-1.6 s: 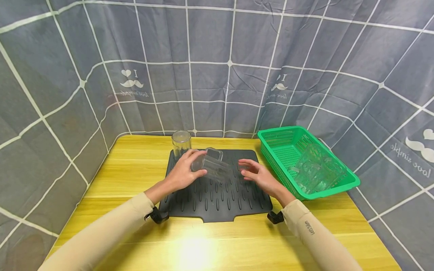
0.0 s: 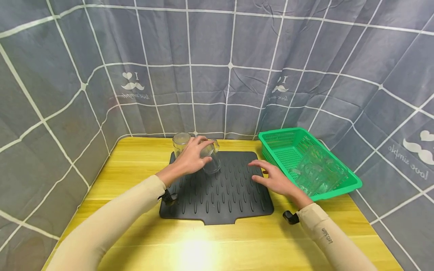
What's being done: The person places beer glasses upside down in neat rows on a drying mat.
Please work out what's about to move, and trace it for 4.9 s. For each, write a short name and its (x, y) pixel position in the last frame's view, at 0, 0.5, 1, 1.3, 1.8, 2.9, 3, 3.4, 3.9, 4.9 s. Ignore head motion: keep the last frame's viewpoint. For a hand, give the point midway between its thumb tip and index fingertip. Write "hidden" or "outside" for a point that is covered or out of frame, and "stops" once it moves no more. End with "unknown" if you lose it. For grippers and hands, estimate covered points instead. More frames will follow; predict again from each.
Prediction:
clear glass beer mug: (209, 158) (210, 154) (212, 151) stops
left hand: (211, 149) (213, 144) (217, 142) (217, 142) (219, 140) (218, 141) (218, 141) (216, 142) (214, 146) (209, 176)
right hand: (248, 171) (250, 168) (252, 167) (253, 166) (254, 167) (263, 160) (266, 159) (273, 156) (281, 155) (296, 149)

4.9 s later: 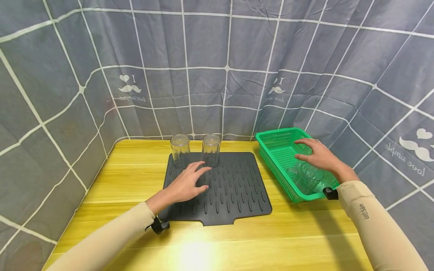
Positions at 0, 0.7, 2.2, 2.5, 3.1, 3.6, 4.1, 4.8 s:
clear glass beer mug: (307, 162) (307, 162) (305, 159) (304, 159) (303, 157) (300, 153) (296, 147) (289, 144)
left hand: (208, 177) (204, 193) unknown
right hand: (293, 149) (300, 146) (304, 152) (303, 152) (303, 150) (302, 143) (300, 136) (296, 132)

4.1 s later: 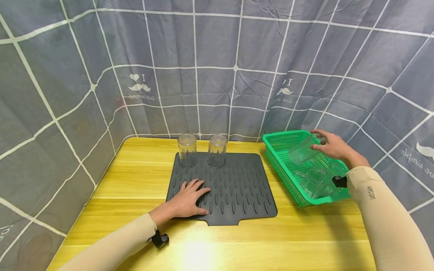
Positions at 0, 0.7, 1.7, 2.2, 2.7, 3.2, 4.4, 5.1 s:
clear glass beer mug: (304, 150) (297, 146) (281, 148) (276, 151) (270, 155) (261, 160) (245, 169) (241, 171)
right hand: (308, 138) (304, 135) (294, 137) (291, 140) (284, 145) (275, 150) (258, 160) (253, 163)

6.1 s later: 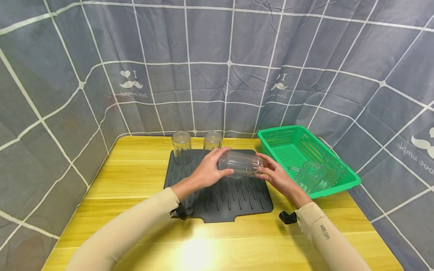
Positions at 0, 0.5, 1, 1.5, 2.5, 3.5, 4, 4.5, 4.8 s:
clear glass beer mug: (240, 163) (244, 159) (246, 154) (245, 153) (243, 151) stops
left hand: (230, 159) (237, 154) (242, 148) (242, 146) (244, 142) (248, 141) stops
right hand: (255, 160) (261, 162) (260, 165) (261, 168) (266, 165) (286, 155) (291, 159) (292, 163) (293, 164)

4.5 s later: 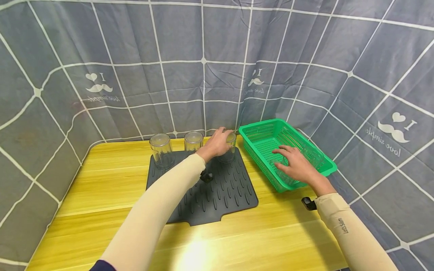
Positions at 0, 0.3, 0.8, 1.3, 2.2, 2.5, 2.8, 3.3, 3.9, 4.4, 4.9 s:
left hand: (231, 138) (231, 138) (231, 138) (230, 138) (219, 150) (215, 160) (210, 167) (200, 178) (194, 186) (192, 194) (192, 197)

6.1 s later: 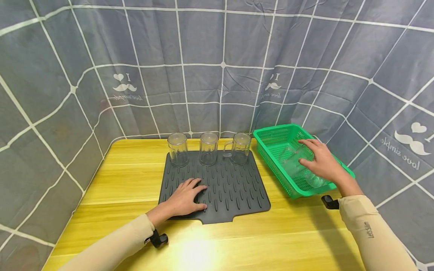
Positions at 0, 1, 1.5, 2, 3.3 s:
clear glass beer mug: (296, 162) (283, 153) (271, 156) (260, 163) (233, 175)
right hand: (297, 151) (286, 141) (276, 144) (266, 150) (242, 162)

